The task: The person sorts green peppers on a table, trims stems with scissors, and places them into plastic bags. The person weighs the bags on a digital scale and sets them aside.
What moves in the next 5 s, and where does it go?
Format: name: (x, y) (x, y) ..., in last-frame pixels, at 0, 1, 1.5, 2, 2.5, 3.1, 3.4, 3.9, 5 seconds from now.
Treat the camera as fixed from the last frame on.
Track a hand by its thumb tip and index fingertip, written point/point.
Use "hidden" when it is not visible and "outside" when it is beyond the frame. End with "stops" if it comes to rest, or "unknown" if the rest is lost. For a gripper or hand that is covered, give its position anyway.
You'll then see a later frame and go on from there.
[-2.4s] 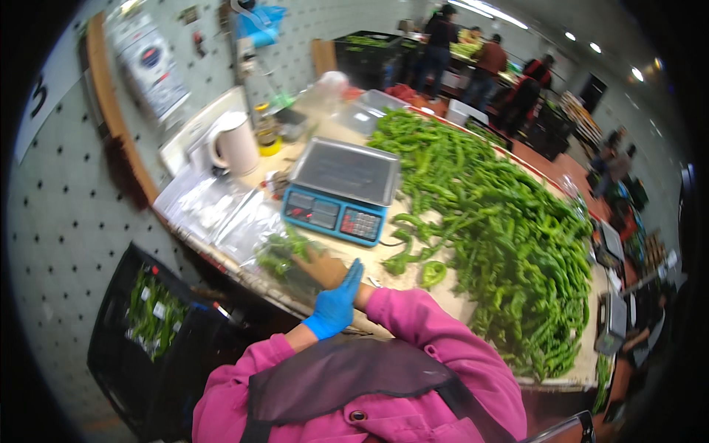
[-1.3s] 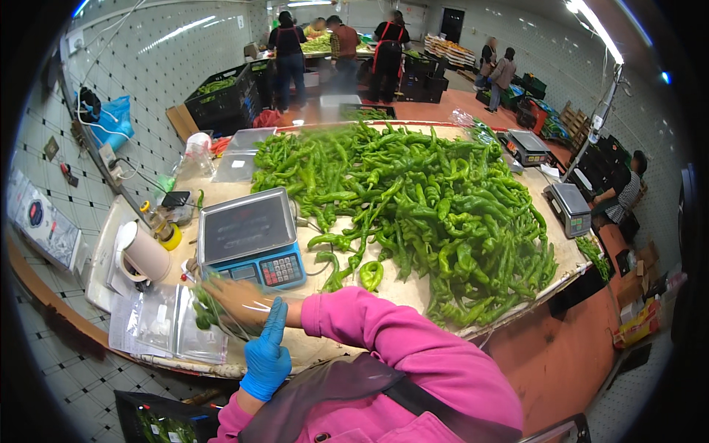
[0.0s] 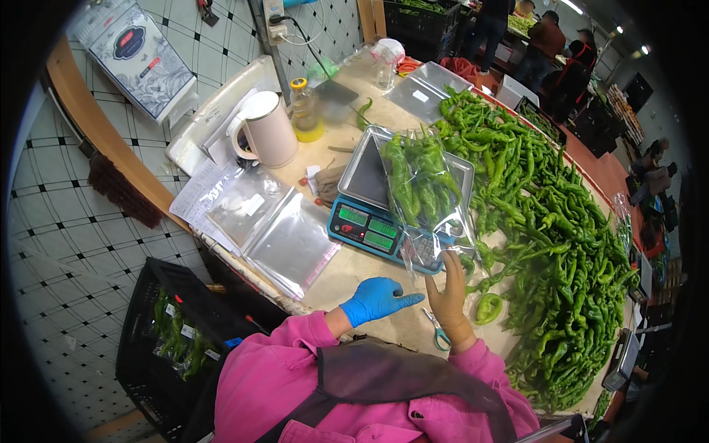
curved green pepper: hidden hidden hidden hidden (455, 287) (428, 334) stops
left hand: (419, 300)/(395, 301) (420, 276)/(428, 272) (426, 273)/(434, 260) (426, 273)/(438, 262) (422, 293)/(423, 289) (424, 272)/(416, 284) (414, 268)/(420, 277) (409, 256)/(418, 269) (380, 241)/(394, 253)
right hand: (430, 277)/(444, 252) (437, 189)/(445, 170) (441, 184)/(449, 175) (438, 191)/(447, 169) (465, 300)/(467, 284) (452, 312)/(452, 302) (436, 302)/(439, 291) (421, 274)/(421, 266) (494, 329)/(492, 329)

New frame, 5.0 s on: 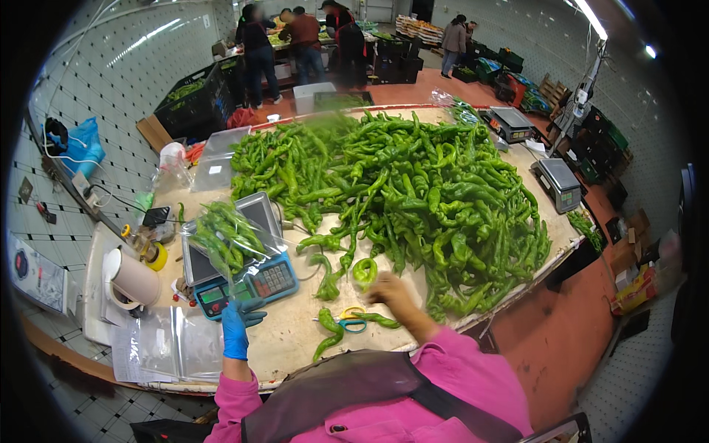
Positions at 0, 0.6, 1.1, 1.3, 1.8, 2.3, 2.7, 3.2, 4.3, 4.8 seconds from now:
clear plastic bag of green peppers: (229, 240) (226, 240) (226, 240) (227, 241) (227, 251) (221, 249) (224, 243) (296, 292) (276, 343) (277, 343)
left hand: (234, 299)/(256, 298) (237, 315)/(265, 328) (244, 301)/(250, 275) (250, 314)/(259, 296) (215, 282)/(209, 274) (221, 263)/(205, 252) (235, 264)/(220, 245) (265, 302)/(260, 283) (268, 367)/(262, 345) (267, 367)/(263, 346)
right hand: (372, 285)/(373, 286) (440, 292)/(436, 297) (301, 257)/(270, 243) (298, 265)/(278, 265) (263, 236)/(270, 237) (226, 252)/(241, 214) (238, 235)/(248, 213) (299, 274)/(283, 271) (304, 306)/(284, 300) (301, 306)/(290, 305)

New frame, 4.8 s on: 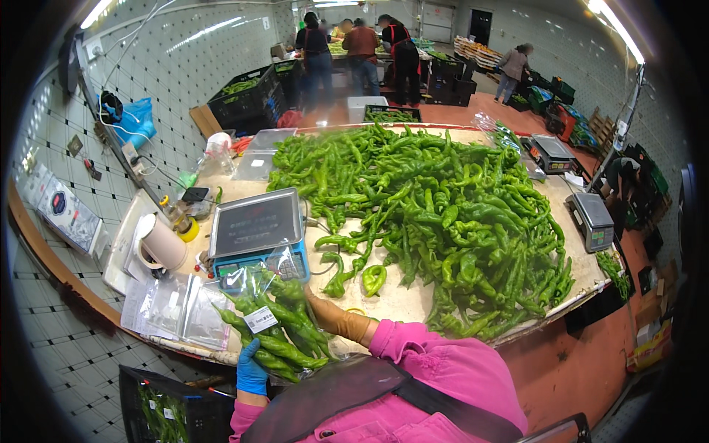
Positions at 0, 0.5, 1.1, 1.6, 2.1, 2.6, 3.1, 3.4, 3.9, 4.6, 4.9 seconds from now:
clear plastic bag of green peppers: (275, 323) (278, 320) (277, 320) (278, 319) (278, 319) (278, 319) (279, 318) (280, 319) (275, 322) (277, 315) (281, 309)
right hand: (304, 294)/(292, 289) (312, 296)/(297, 290) (312, 295)/(296, 290) (311, 291)/(292, 294) (310, 295)/(293, 302) (311, 294)/(298, 308) (310, 292)/(297, 310) (312, 294)/(298, 310) (435, 154)/(448, 142) (493, 133)/(511, 131) (554, 158)/(569, 161)

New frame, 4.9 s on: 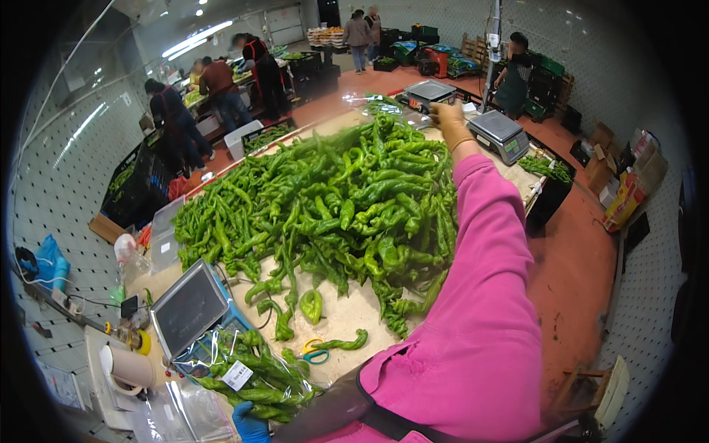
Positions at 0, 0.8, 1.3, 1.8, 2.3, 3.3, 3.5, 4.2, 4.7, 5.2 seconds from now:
clear plastic bag of green peppers: (249, 377) (251, 381) (253, 382) (265, 386) outside hidden outside outside hidden hidden
left hand: (246, 405)/(244, 385) (251, 411)/(248, 393) (254, 410)/(250, 389) (279, 418)/(263, 405) outside unknown
right hand: (429, 103)/(446, 97) (338, 67)/(341, 68) (329, 358)/(315, 348) (330, 375)/(310, 365) (316, 376)/(290, 367) outside outside outside (315, 407)/(304, 392) (350, 334)/(347, 315)

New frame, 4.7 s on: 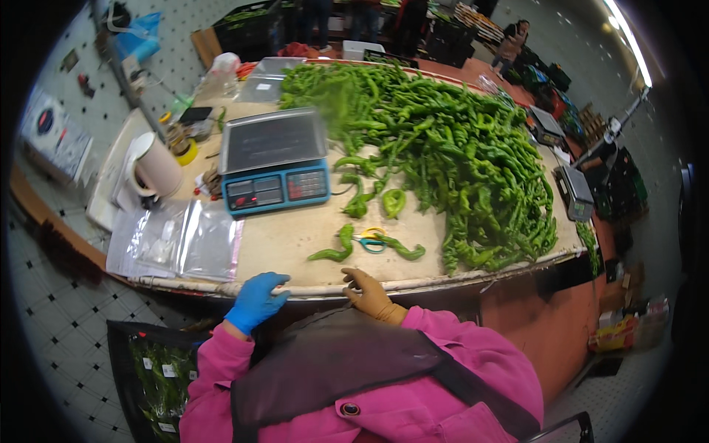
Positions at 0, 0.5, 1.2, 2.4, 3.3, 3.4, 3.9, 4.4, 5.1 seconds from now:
long pointed green pepper: hidden hidden hidden (380, 231) (401, 226) (405, 225) (394, 227) (423, 208) (422, 212)
bent green pepper: hidden hidden (448, 151) (434, 209) (420, 210) stops
left hand: (288, 294)/(288, 280) (362, 272)/(359, 259) (351, 266)/(348, 256) (362, 269)/(361, 258) (361, 261)/(363, 255) (368, 253)/(372, 250) (366, 240)/(366, 228) (223, 249)/(214, 248) (223, 253)/(219, 254)
right hand: (345, 291)/(344, 271) (409, 245)/(415, 229) (423, 166)/(438, 143) (391, 248)/(381, 228) (411, 240)/(410, 235) (413, 237)/(405, 238) (405, 232)/(386, 239) (434, 216)/(423, 219) (388, 227)/(398, 208)

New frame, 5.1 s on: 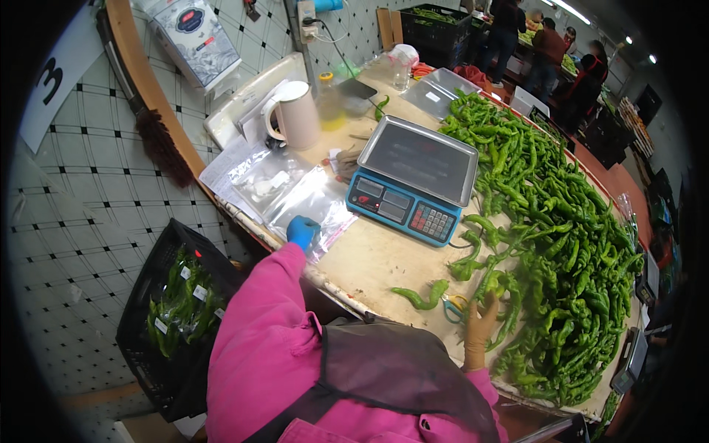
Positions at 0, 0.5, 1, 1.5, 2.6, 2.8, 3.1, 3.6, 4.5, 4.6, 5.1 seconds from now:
empty clear plastic bag with label: (311, 210) (317, 213) (312, 213) (309, 231) (388, 268) (389, 252) (376, 246) (397, 267) stops
long pointed green pepper: (512, 308) (512, 308) (512, 308) (512, 308) (512, 308) (512, 308) (512, 308) (511, 306) (446, 327) (442, 328) (442, 311)
slender twisted green pepper: (472, 326) (472, 326) (472, 326) (472, 326) (472, 326) (472, 326) (472, 326) (472, 326) (472, 326) (472, 326) (495, 301)
left hand: (319, 229)/(314, 227) (320, 239)/(312, 233) (315, 231)/(310, 228) (327, 253)/(328, 251) (424, 328)/(454, 314) (422, 329)/(454, 314) (384, 285)/(409, 262) (400, 289)/(421, 273) (446, 298)/(454, 298) (439, 298)/(448, 296) (440, 289)/(439, 288)
right hand: (476, 303)/(495, 292) (413, 292)/(421, 274) (384, 295)/(389, 277) (354, 295)/(353, 290) (369, 255)/(377, 221) (357, 261)/(362, 226) (390, 297)/(389, 282) (493, 330)/(506, 330) (491, 331)/(484, 329) (488, 329)/(493, 324) (488, 330)/(489, 320)

